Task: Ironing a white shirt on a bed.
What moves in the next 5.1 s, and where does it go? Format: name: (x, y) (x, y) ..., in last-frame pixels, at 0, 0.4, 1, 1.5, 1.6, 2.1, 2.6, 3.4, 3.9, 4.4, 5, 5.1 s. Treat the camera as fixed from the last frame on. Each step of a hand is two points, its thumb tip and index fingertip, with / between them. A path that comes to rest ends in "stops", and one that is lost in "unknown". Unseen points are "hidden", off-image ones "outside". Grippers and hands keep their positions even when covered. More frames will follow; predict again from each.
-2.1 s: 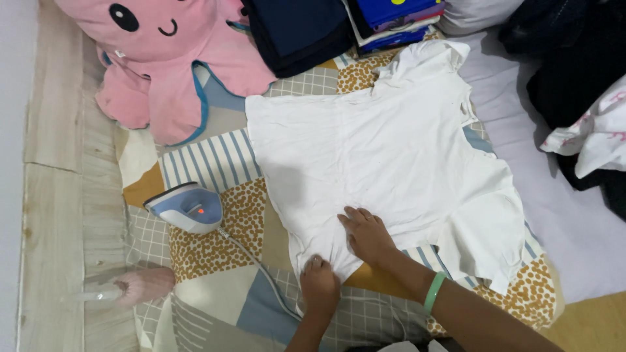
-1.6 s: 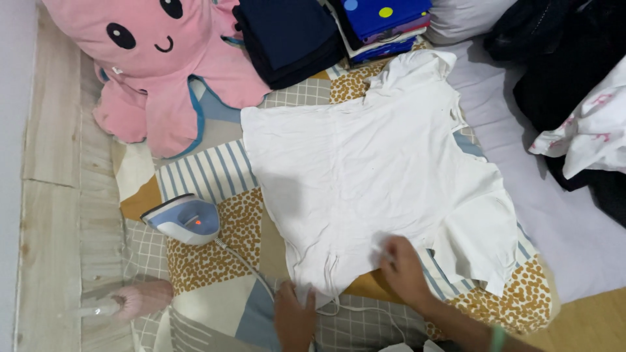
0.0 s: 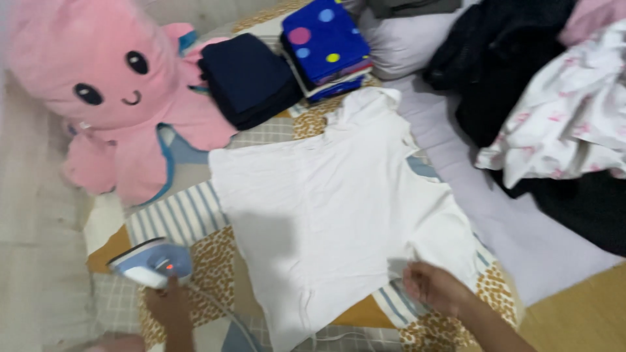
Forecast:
blue and white clothes iron: (155, 264) (255, 243) (427, 208) (429, 201) (428, 201) (441, 196) (451, 189) (445, 192) (428, 202) (395, 165) (419, 168) (425, 169)
white short-sleeved shirt: (337, 215) (337, 215) (354, 207) (363, 192) (365, 193) (361, 192) (361, 195) (357, 199) (358, 200) (354, 203) stops
right hand: (418, 263)/(412, 267) (453, 208)/(456, 212) (434, 188)/(436, 198) (427, 163)/(432, 152) (434, 164)/(444, 154) (456, 225)/(466, 214) (461, 231)/(472, 223) (461, 234)/(472, 226) (463, 218)/(465, 214) (460, 219)/(450, 210) (459, 217)/(452, 207) (458, 217)/(456, 211)

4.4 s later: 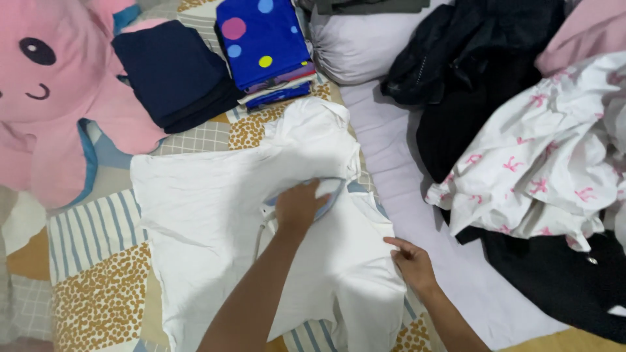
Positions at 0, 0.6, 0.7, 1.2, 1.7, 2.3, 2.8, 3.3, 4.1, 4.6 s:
blue and white clothes iron: (306, 200) (332, 207) (336, 211) (342, 196) (320, 254) (297, 278) (281, 319) (271, 319) (262, 305) (264, 332)
white short-sleeved shirt: (272, 230) (272, 226) (270, 225) (267, 227) (271, 224) (279, 228) (271, 240) (262, 243) (266, 230) (274, 233)
left hand: (331, 200)/(317, 186) (359, 215)/(348, 204) (359, 223)/(350, 209) (371, 199)/(361, 187) (342, 261)/(335, 243) (321, 281)/(308, 262) (303, 325)/(290, 305) (301, 326)/(285, 314) (291, 316)/(285, 294) outside/(281, 331)
right hand: (391, 253)/(384, 242) (392, 251)/(387, 237) (392, 250)/(391, 242) (390, 249)/(397, 249) (392, 253)/(386, 242) (395, 259)/(391, 240) (381, 281)/(387, 263) (340, 331)/(342, 316) (389, 315)/(396, 318) (401, 301)/(407, 302)

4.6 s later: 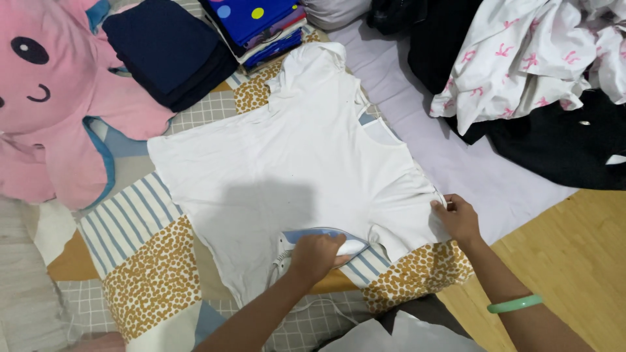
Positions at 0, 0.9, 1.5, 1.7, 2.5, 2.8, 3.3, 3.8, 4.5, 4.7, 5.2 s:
blue and white clothes iron: (322, 249) (313, 267) (289, 255) (288, 285) (274, 231) (217, 272) (237, 292) (230, 286) (230, 292) (233, 304) (240, 318)
white short-sleeved shirt: (303, 174) (304, 179) (306, 181) (306, 181) (312, 178) (308, 181) (309, 175) (296, 184) (290, 197) (297, 199) (298, 196)
left hand: (349, 260)/(336, 245) (341, 274)/(325, 262) (312, 249)/(297, 238) (312, 286)/(296, 273) (289, 217)/(273, 218) (222, 251)/(207, 260) (246, 273)/(227, 275) (235, 268)/(218, 266) (240, 274)/(221, 275) (245, 286)/(230, 288) (256, 304)/(241, 305)
right hand: (433, 204)/(438, 206) (436, 204)/(440, 205) (369, 248)/(370, 212) (370, 249)/(370, 213) (405, 172)/(414, 173) (403, 170)/(415, 168) (409, 168)/(419, 163) (291, 308)/(277, 297) (282, 344)/(274, 336) (286, 304)/(277, 292) (296, 300)/(287, 281)

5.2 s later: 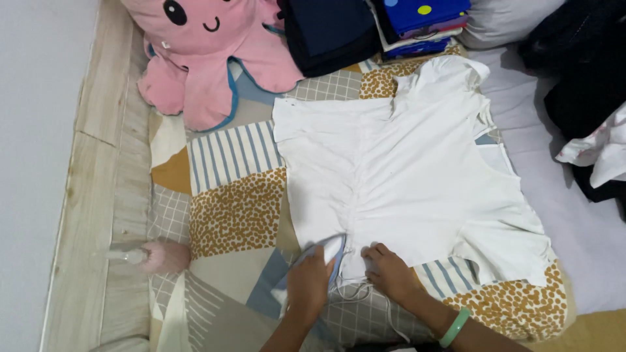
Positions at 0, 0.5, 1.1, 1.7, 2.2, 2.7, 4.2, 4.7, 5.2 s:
blue and white clothes iron: (316, 268) (299, 266) (297, 255) (335, 273) (324, 277) (325, 275) (295, 194) (373, 219) (356, 217)
left hand: (334, 262)/(319, 258) (313, 256)/(295, 250) (310, 243)/(292, 239) (355, 283)/(346, 267) (346, 291)/(334, 275) (347, 287)/(337, 269) (322, 188)/(308, 182) (391, 215)/(376, 204) (372, 205)/(353, 200)
right hand: (368, 275)/(363, 255) (364, 280)/(351, 266) (346, 312)/(337, 301) (387, 250)/(386, 236) (387, 253)/(387, 236) (390, 255)/(389, 238) (339, 283)/(331, 274) (499, 195)/(524, 183) (508, 191)/(512, 192)

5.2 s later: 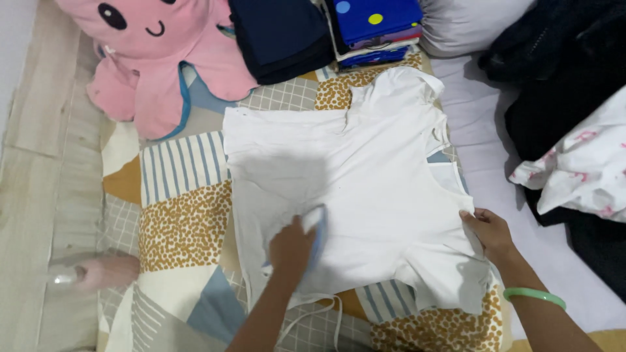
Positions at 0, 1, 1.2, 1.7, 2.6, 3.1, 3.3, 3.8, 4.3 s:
blue and white clothes iron: (301, 242) (346, 204) (331, 188) (352, 154) (395, 133) (396, 203) (375, 175) (375, 182) (346, 168)
white short-sleeved shirt: (354, 196) (358, 198) (357, 193) (358, 191) (359, 187) (362, 184) (361, 184) (364, 184) (366, 187)
left hand: (318, 230)/(300, 223) (360, 197)/(342, 191) (342, 174)/(322, 170) (373, 152)/(360, 142) (413, 145)/(410, 129) (414, 218)/(409, 202) (393, 187)/(387, 170) (393, 183)/(381, 169) (364, 162)/(348, 153)
right hand: (461, 214)/(466, 214) (468, 203)/(462, 205) (468, 201)/(461, 203) (469, 204)/(463, 206) (471, 202)/(467, 205) (473, 203)/(467, 207) (473, 203)/(467, 207) (478, 200)/(467, 204) (479, 199)/(470, 204)

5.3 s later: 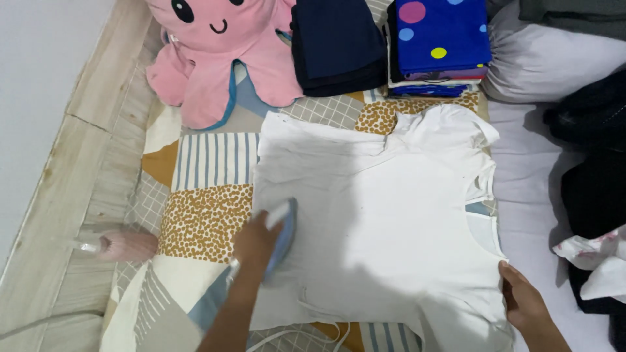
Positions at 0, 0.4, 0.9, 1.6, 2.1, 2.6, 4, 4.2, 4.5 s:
blue and white clothes iron: (270, 238) (295, 227) (281, 259) (287, 250) (348, 269) (337, 258) (286, 252) (288, 230) (267, 261)
left hand: (283, 224)/(267, 216) (312, 216)/(296, 207) (300, 252)/(285, 241) (303, 242)/(286, 233) (356, 259)/(344, 235) (349, 249)/(345, 228) (309, 246)/(303, 227) (310, 224)/(303, 207) (285, 251)/(282, 232)
right hand: (503, 262)/(493, 265) (503, 265)/(494, 268) (502, 264)/(495, 269) (498, 269)/(492, 269) (499, 270)/(490, 268) (495, 270)/(490, 266) (502, 274)/(520, 273) (459, 264)/(486, 254) (418, 276)/(442, 258)

